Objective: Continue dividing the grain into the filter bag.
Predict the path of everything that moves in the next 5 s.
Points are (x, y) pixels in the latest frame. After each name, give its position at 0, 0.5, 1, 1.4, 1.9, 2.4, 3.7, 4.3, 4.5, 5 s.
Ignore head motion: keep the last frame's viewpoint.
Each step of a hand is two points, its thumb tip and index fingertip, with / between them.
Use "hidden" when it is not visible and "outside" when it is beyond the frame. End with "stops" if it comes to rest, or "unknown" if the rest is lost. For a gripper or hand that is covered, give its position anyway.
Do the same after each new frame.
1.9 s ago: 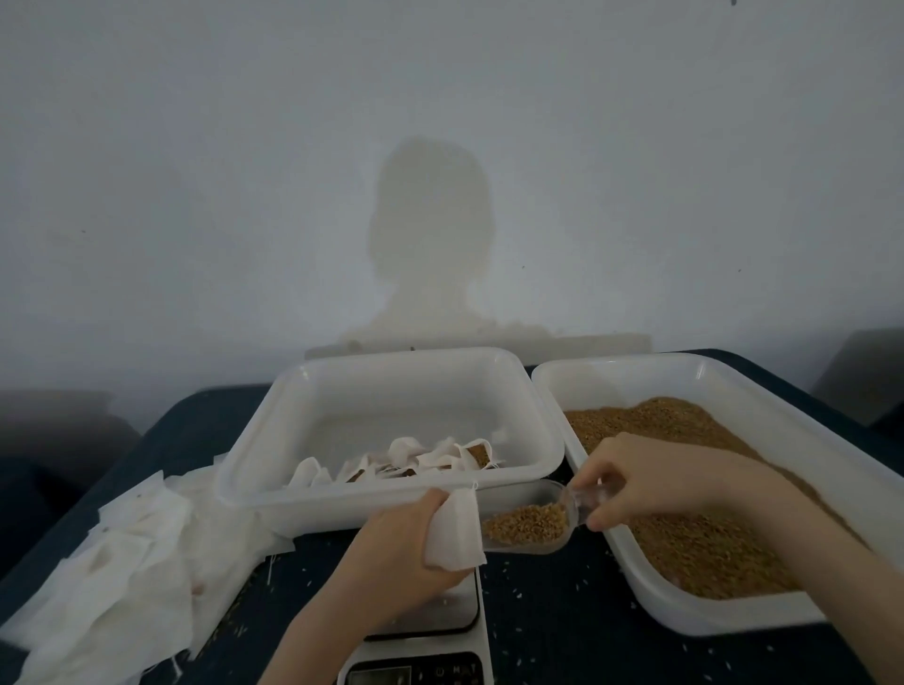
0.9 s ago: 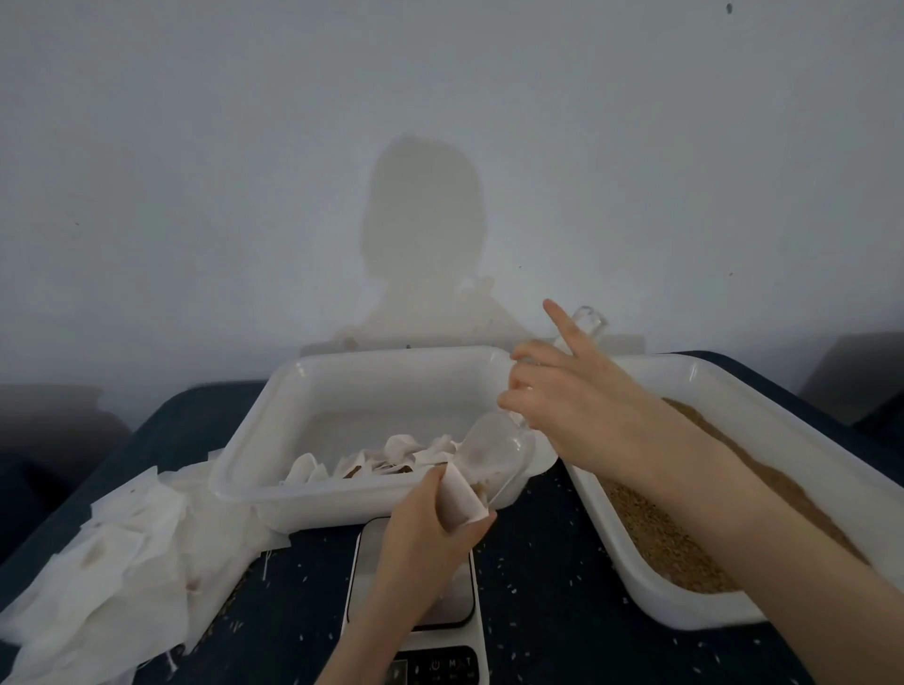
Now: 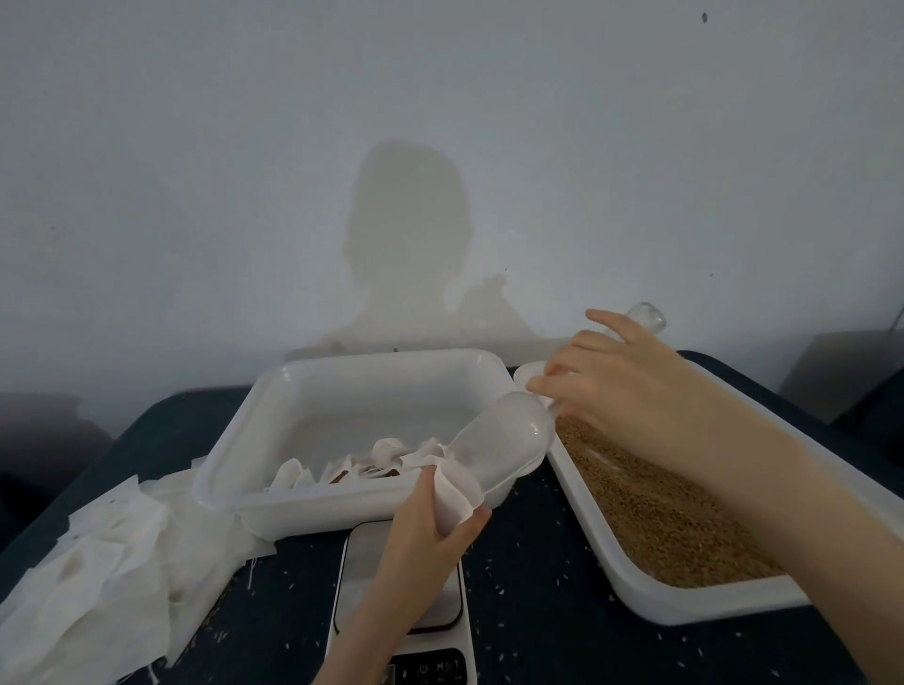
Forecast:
clear plastic scoop: (520, 428) (697, 481) (650, 483) (634, 444) (563, 479) (535, 476) (498, 443) (658, 472) (640, 499) (638, 505)
white drawstring filter bag: (455, 496) (470, 507) (469, 518) (463, 516) (458, 508) (447, 517) (464, 496) (423, 527) (409, 540) (390, 542)
left hand: (488, 503)/(463, 487) (507, 532)/(477, 484) (500, 546)/(478, 496) (495, 543)/(471, 495) (492, 525)/(463, 480) (485, 536)/(455, 485) (506, 516)/(461, 476) (426, 505)/(451, 510) (399, 527)/(425, 529) (383, 553)/(393, 514)
right hand: (560, 398)/(523, 390) (733, 474)/(743, 483) (678, 486)/(681, 492) (666, 466)/(648, 450) (608, 481)/(579, 456) (575, 475)/(552, 451) (556, 387)/(531, 423) (677, 487)/(699, 494) (661, 504)/(686, 516) (473, 507)/(476, 523)

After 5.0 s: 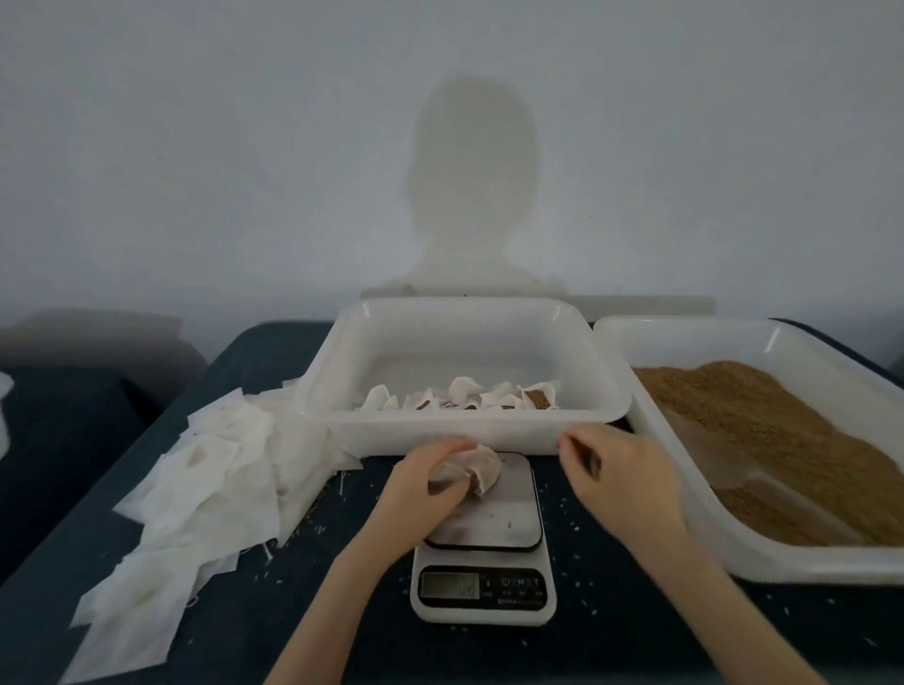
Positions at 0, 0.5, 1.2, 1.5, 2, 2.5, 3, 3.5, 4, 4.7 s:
white drawstring filter bag: (473, 469) (466, 460) (466, 460) (448, 451) (473, 458) (449, 345) (421, 396) (418, 388) stops
left hand: (469, 477)/(482, 442) (383, 459)/(398, 455) (399, 471)/(411, 469) (403, 475)/(417, 473) (405, 476)/(420, 474) (405, 478)/(418, 477) (411, 475)/(425, 475) (274, 499)/(264, 461) (271, 475)/(261, 455) (251, 417)/(270, 432)
right hand: (562, 444)/(565, 459) (587, 455)/(569, 461) (553, 460)/(542, 460) (454, 438)/(431, 416) (466, 443)/(480, 453) (445, 305)/(447, 313) (436, 381)/(432, 384) (377, 445)/(365, 454) (378, 475)/(361, 487) (381, 519)/(365, 528)

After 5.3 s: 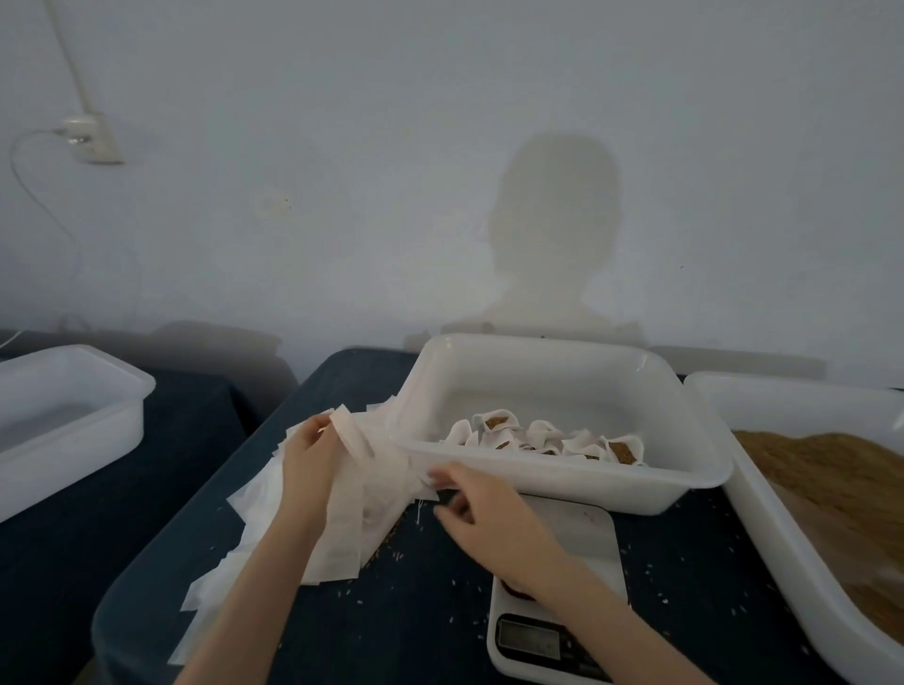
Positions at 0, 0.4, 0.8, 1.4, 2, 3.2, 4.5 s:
white drawstring filter bag: (356, 441) (379, 457) (441, 455) (533, 491) (584, 487) (610, 502) (650, 500)
left hand: (337, 422)/(352, 420) (368, 439)/(378, 440) (395, 483)/(397, 480) (554, 555)/(540, 429) (589, 536)/(569, 469) (637, 532)/(606, 474) (659, 527)/(635, 502)
right hand: (429, 509)/(419, 474) (387, 440)/(387, 463) (477, 433)/(468, 442) (549, 476)/(529, 485) (604, 481)/(602, 477) (612, 503)/(605, 500) (782, 473)/(765, 470)

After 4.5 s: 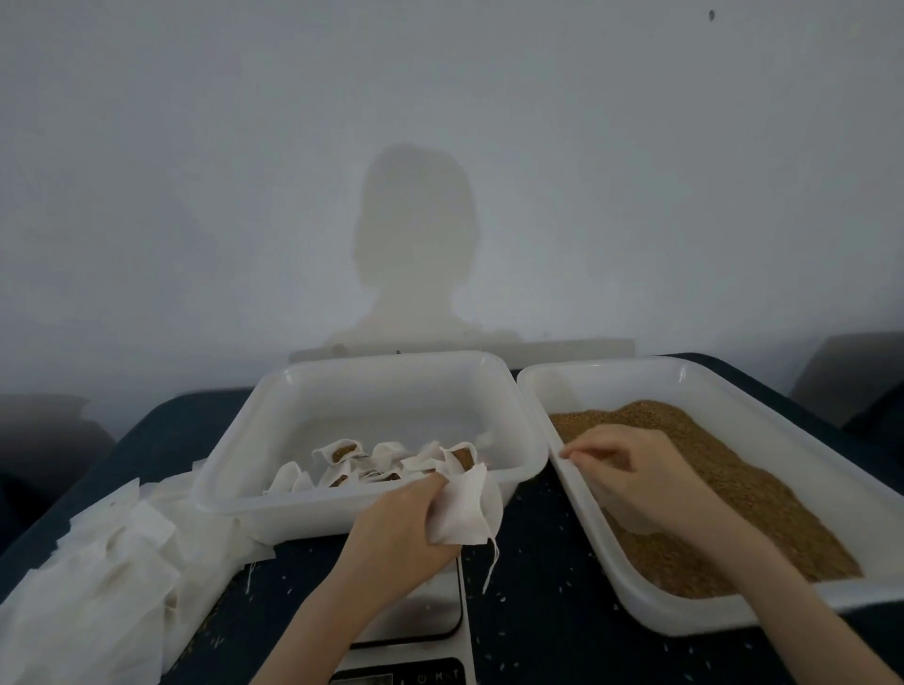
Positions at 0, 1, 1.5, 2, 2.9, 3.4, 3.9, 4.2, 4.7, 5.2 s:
clear plastic scoop: (636, 514) (735, 507) (660, 465) (626, 442) (655, 452) (627, 444) (553, 509) (546, 524) (525, 514) (494, 457)
white drawstring filter bag: (465, 508) (519, 520) (513, 531) (511, 542) (497, 535) (464, 517) (445, 519) (449, 536) (452, 538) (451, 508)
left hand: (472, 535)/(453, 513) (519, 538)/(506, 530) (514, 541)/(504, 524) (509, 563)/(508, 511) (499, 558)/(485, 524) (468, 545)/(455, 537) (457, 548)/(440, 508) (466, 559)/(454, 533) (478, 572)/(459, 518) (483, 526)/(448, 511)
right hand: (567, 456)/(553, 457) (754, 492)/(764, 501) (673, 462)/(688, 481) (635, 441)/(643, 452) (673, 460)/(667, 465) (660, 459)/(633, 444) (604, 513)/(567, 499) (590, 519)/(548, 508) (563, 503)/(531, 504) (527, 431)/(515, 428)

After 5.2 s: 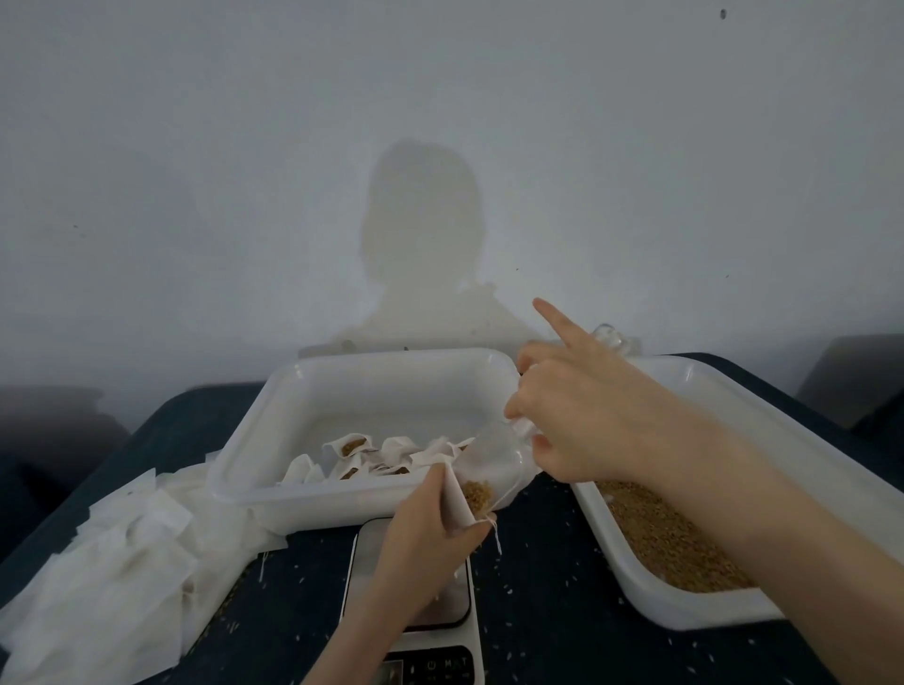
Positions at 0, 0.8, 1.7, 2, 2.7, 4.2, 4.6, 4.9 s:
clear plastic scoop: (506, 452) (515, 440) (729, 501) (641, 492) (627, 456) (548, 483) (545, 473) (548, 487)
white drawstring filter bag: (460, 501) (463, 488) (501, 499) (501, 496) (485, 497) (481, 517) (486, 513) (475, 507)
left hand: (492, 520)/(457, 504) (491, 500)/(458, 478) (530, 519)/(495, 485) (531, 515)/(497, 478) (512, 518)/(480, 481) (518, 541)/(490, 510) (521, 533)/(492, 510) (510, 528)/(484, 507)
right hand: (537, 427)/(525, 424) (566, 406)/(564, 433) (768, 502)/(785, 508) (666, 497)/(670, 505) (646, 462)/(673, 489) (585, 473)/(556, 467) (588, 446)/(549, 451) (595, 485)/(565, 471)

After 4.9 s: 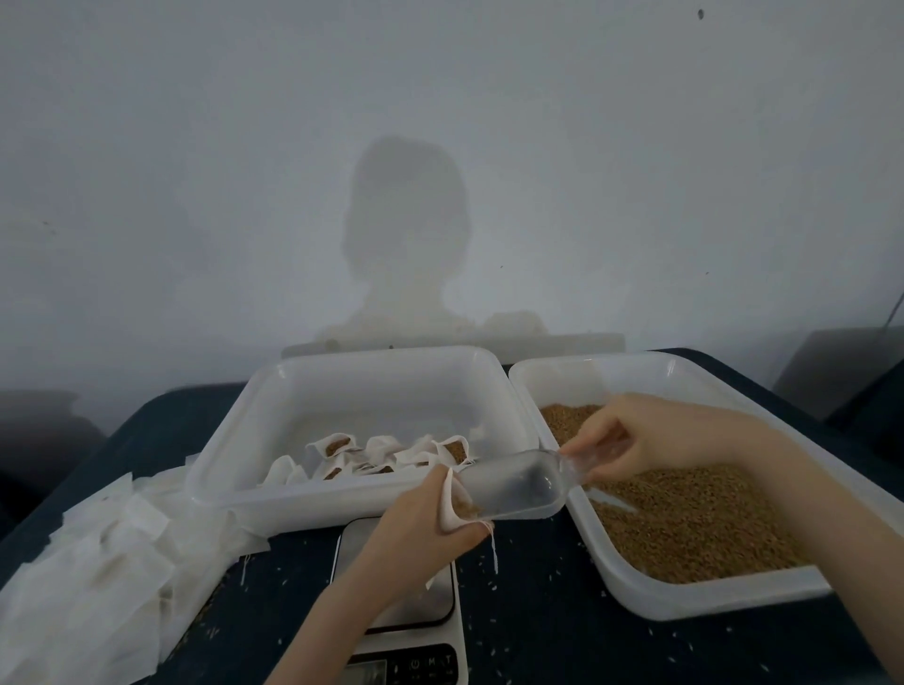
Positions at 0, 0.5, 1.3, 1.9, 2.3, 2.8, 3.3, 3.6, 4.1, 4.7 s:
clear plastic scoop: (530, 483) (574, 454) (620, 491) (623, 501) stops
white drawstring filter bag: (458, 504) (441, 483) (401, 547) (372, 555) (369, 556) (369, 556) (339, 554) (372, 501) (436, 449) hidden
left hand: (493, 524)/(467, 504) (463, 483)/(449, 484) (397, 521)/(401, 516) (350, 561)/(343, 514) (280, 541)/(300, 534) (279, 548)/(295, 545) (287, 552)/(299, 546) (289, 551)/(301, 544) stops
right hand: (576, 480)/(547, 467) (610, 471)/(579, 449) (625, 460)/(626, 446) (486, 527)/(468, 524) (505, 523)/(487, 522) (433, 525)/(416, 522) (323, 550)/(311, 526) (378, 461)/(349, 461) (439, 429)/(421, 442) (363, 458)/(343, 469)

